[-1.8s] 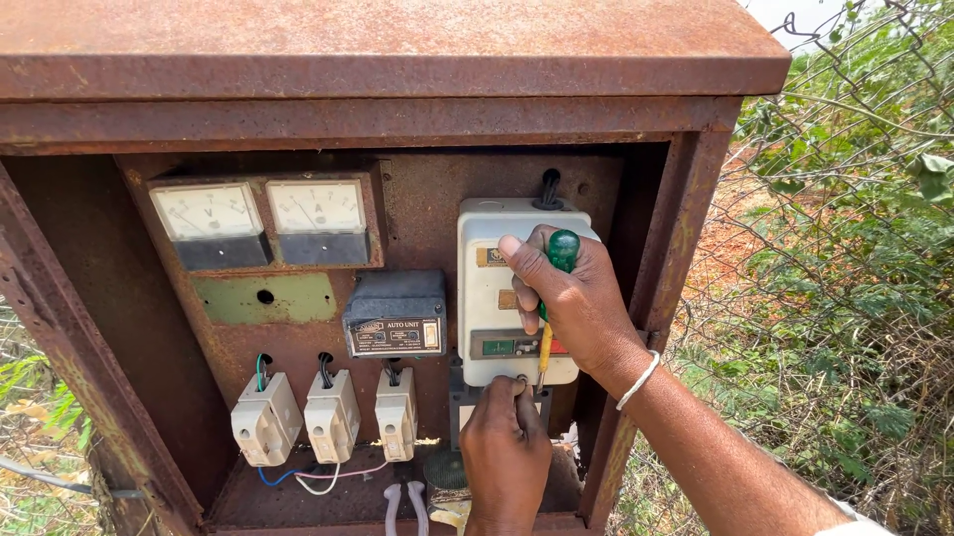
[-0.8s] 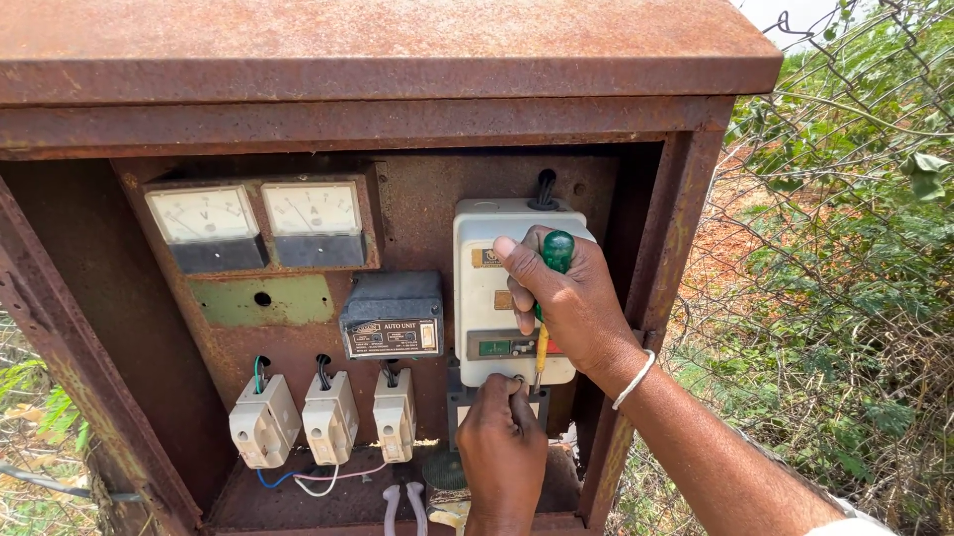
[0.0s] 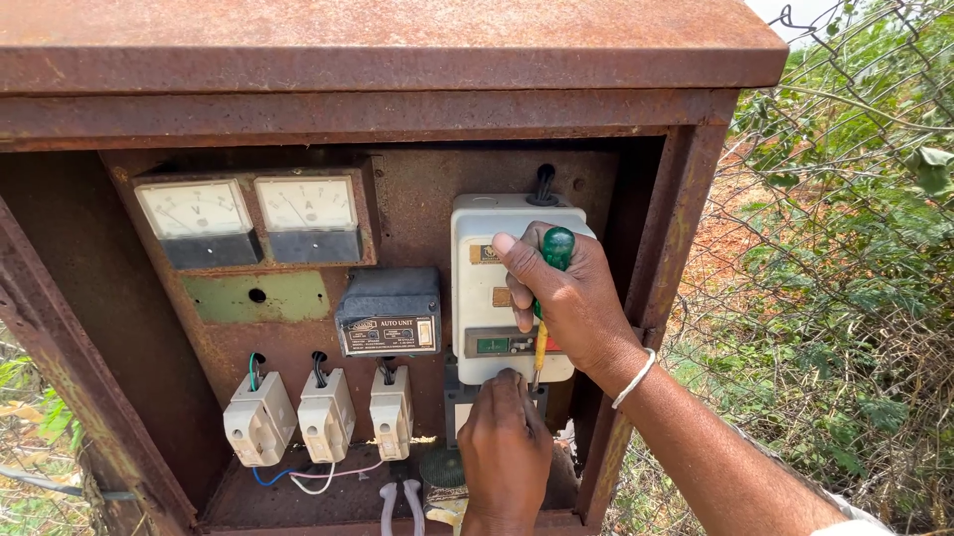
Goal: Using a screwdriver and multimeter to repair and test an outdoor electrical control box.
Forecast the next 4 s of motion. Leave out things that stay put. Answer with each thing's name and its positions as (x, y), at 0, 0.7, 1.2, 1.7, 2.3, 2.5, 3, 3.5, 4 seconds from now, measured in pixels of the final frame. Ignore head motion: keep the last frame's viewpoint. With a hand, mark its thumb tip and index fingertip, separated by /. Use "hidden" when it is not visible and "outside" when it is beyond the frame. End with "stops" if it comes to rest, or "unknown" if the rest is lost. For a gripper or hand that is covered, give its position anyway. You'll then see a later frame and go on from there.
green-handled screwdriver: (549, 295) (549, 315) (574, 352) (549, 455) (523, 520) (534, 507) (540, 491) (542, 488) (529, 498)
left hand: (523, 394)/(513, 379) (514, 401)/(515, 381) (505, 414)/(505, 381) (499, 389)/(519, 392) (507, 395)/(520, 382) (514, 396)/(519, 377) (509, 390)/(517, 372) (512, 385)/(520, 371) (516, 383)/(524, 372)
right hand: (499, 242)/(524, 287) (508, 257)/(514, 302) (536, 315)/(561, 360) (496, 429)/(535, 427) outside/(510, 506) outside/(529, 497) (539, 524)/(550, 481) (545, 506)/(548, 473) outside/(557, 505)

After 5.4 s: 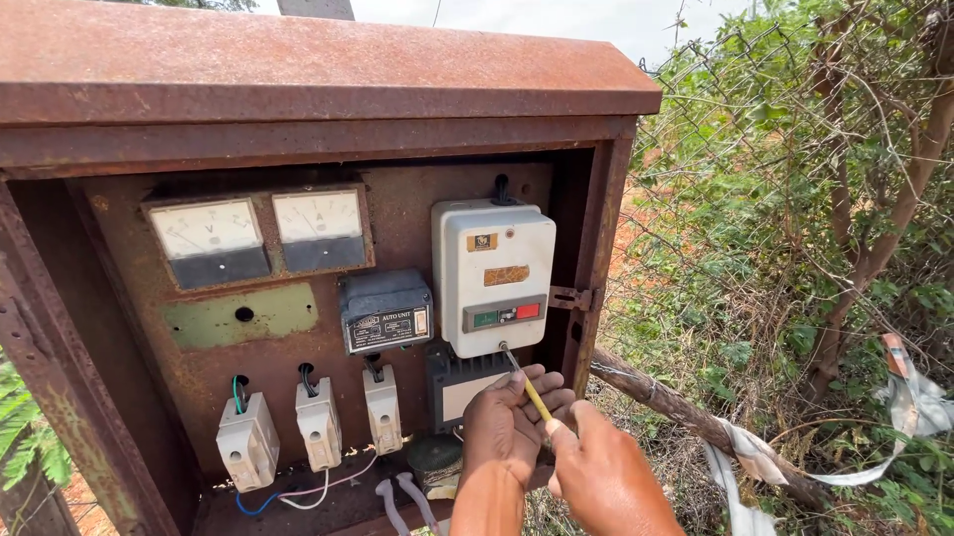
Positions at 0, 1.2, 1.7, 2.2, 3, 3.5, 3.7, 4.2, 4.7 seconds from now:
green-handled screwdriver: (552, 424) (577, 428) (581, 423) (593, 423) (595, 408) (601, 413) (603, 420) (615, 415) (605, 419)
small metal cover screw: (504, 345) (517, 340) (520, 337) (532, 334) (538, 329) stops
left hand: (517, 370)/(536, 371) (532, 356)/(541, 361) (532, 347)/(543, 353) (543, 343)/(553, 350) (551, 334)/(557, 338) (543, 329)/(555, 334) stops
right hand: (556, 423)/(570, 438) (580, 410)/(573, 427) (571, 421)/(576, 433) (586, 411)/(580, 431) (609, 406)/(608, 429) (613, 406)/(607, 436) (612, 413)/(604, 444) (618, 408)/(614, 439) (620, 410)/(594, 423)

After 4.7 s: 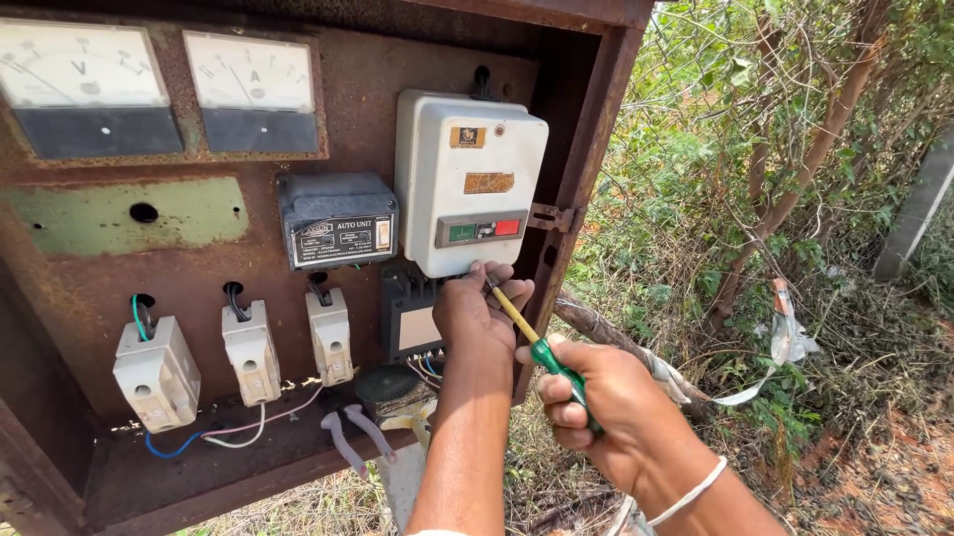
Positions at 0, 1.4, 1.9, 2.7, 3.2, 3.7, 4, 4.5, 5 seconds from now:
green-handled screwdriver: (543, 353) (552, 349) (550, 353) (563, 354) (562, 360) (575, 343) (553, 339) stops
small metal cover screw: (477, 265) (479, 248) (490, 250) (507, 237) (506, 241) (557, 257) (547, 267) (581, 268) (552, 237)
left hand: (472, 265)/(485, 264) (477, 268)/(492, 267) (478, 274)/(491, 271) (486, 274)/(500, 271) (483, 276)/(499, 271) (494, 262)/(509, 261) (486, 264)/(495, 261) stops
right hand: (559, 343)/(531, 357) (548, 357)/(574, 372) (546, 361)/(558, 375) (552, 358)/(569, 348) (562, 346)/(577, 340) (575, 325)/(567, 354) (557, 335)/(554, 368) (563, 351)/(576, 360) (548, 361)/(568, 363)

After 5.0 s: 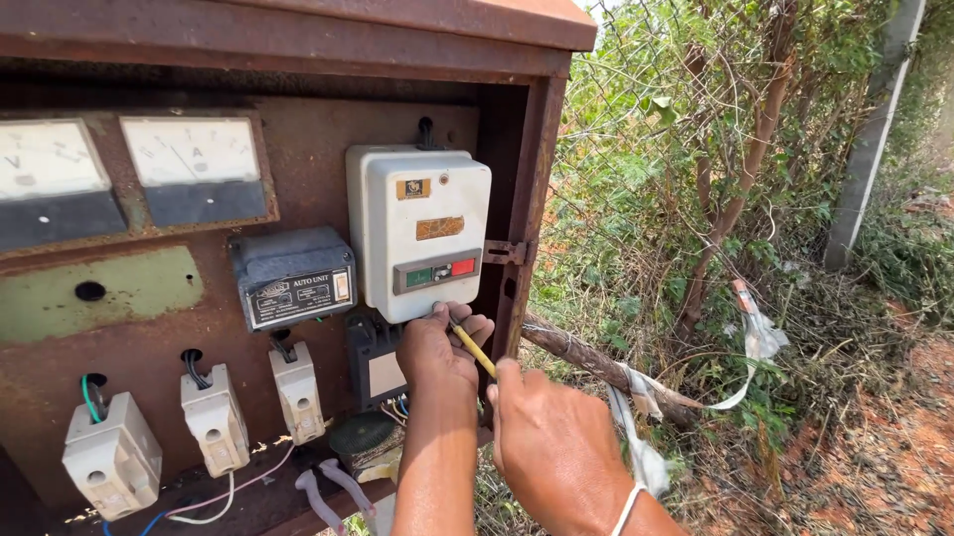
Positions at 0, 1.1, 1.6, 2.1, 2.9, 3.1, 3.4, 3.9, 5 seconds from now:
green-handled screwdriver: (495, 375) (487, 411) (462, 365) (358, 300) (320, 249) (323, 247) (316, 387) (375, 386) (394, 503)
pliers with lilac handles: (337, 499) (337, 499) hidden hidden hidden hidden hidden hidden (310, 517)
small metal cover screw: (438, 307) (409, 334) stops
left hand: (436, 305)/(450, 305) (459, 357)/(455, 344) (441, 296)/(444, 290) (375, 309)/(381, 292) (350, 235)/(328, 227) (353, 233)/(309, 217) (347, 241)/(297, 222) (315, 309)/(337, 316) (378, 508)/(308, 509)
right hand: (492, 396)/(513, 395) (477, 416)/(471, 382) (456, 391)/(439, 354) unknown

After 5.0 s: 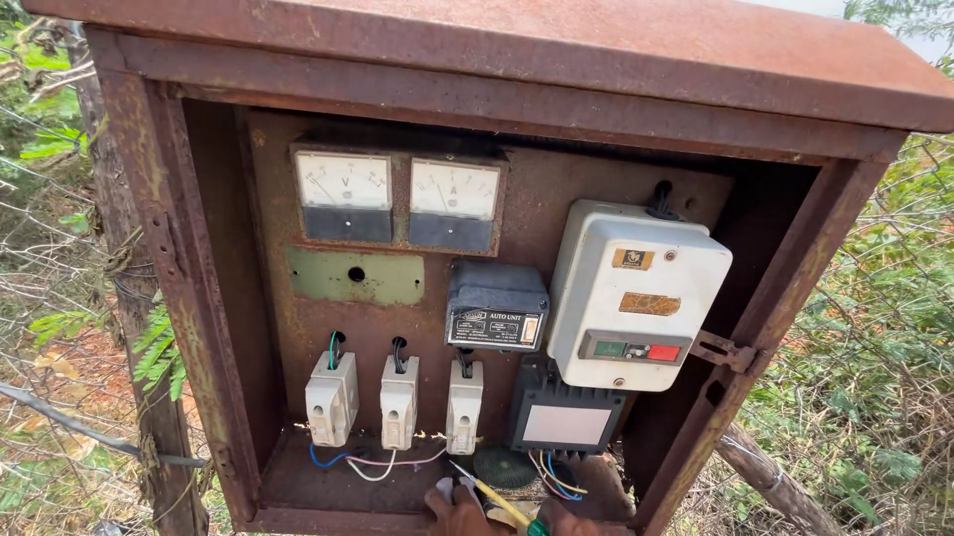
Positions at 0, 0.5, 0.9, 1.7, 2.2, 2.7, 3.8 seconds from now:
green-handled screwdriver: (528, 523) (531, 504) (511, 493) (494, 530) (487, 530) outside outside
pliers with lilac handles: (456, 491) (469, 492) (499, 507) (486, 524) (476, 511) (469, 513) hidden
dark green abrasive disc: (504, 467) (504, 467) (504, 467) (504, 467) (505, 464) (510, 478) outside
wide paintbrush with yellow handle: (510, 514) (510, 514) (510, 514) (510, 514) (495, 521) (482, 528) outside
left hand: (514, 521)/(458, 484) (495, 507)/(461, 486) (499, 507)/(502, 492) (495, 509)/(503, 501) outside/(485, 502) outside/(484, 513) outside
right hand: (549, 512)/(545, 505) (535, 525)/(542, 500) (510, 507)/(515, 493) (519, 505)/(511, 488) (518, 529)/(512, 470) outside/(520, 477) outside

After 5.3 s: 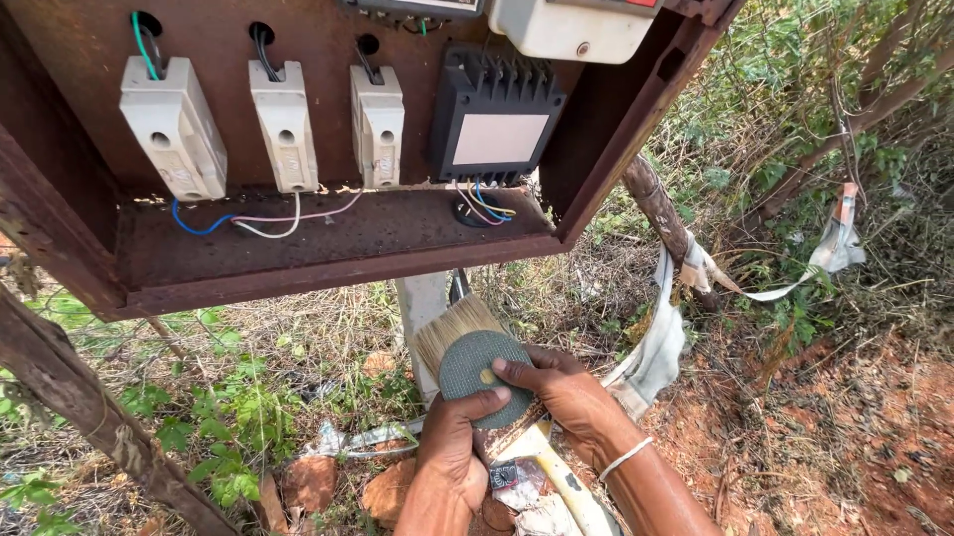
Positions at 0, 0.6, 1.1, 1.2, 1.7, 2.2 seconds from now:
pliers with lilac handles: (461, 289) (479, 370) (502, 390) (506, 394) (521, 408) (513, 398)
dark green abrasive disc: (486, 378) (506, 435) (518, 443) (523, 447) (532, 467) (523, 449)
wide paintbrush with yellow handle: (510, 427) (524, 467) (530, 465) (534, 468) (537, 496) (530, 477)
small black multimeter: (504, 476) (504, 476) (504, 476) (504, 476) (504, 476) (539, 456)
left hand: (502, 391)/(496, 366) (510, 444)/(505, 425) unknown
right hand: (500, 363)/(496, 364) (519, 412)/(512, 420) (524, 433)/(515, 442) (533, 429)/(521, 443) (553, 442)/(542, 452) (537, 458)/(567, 450)

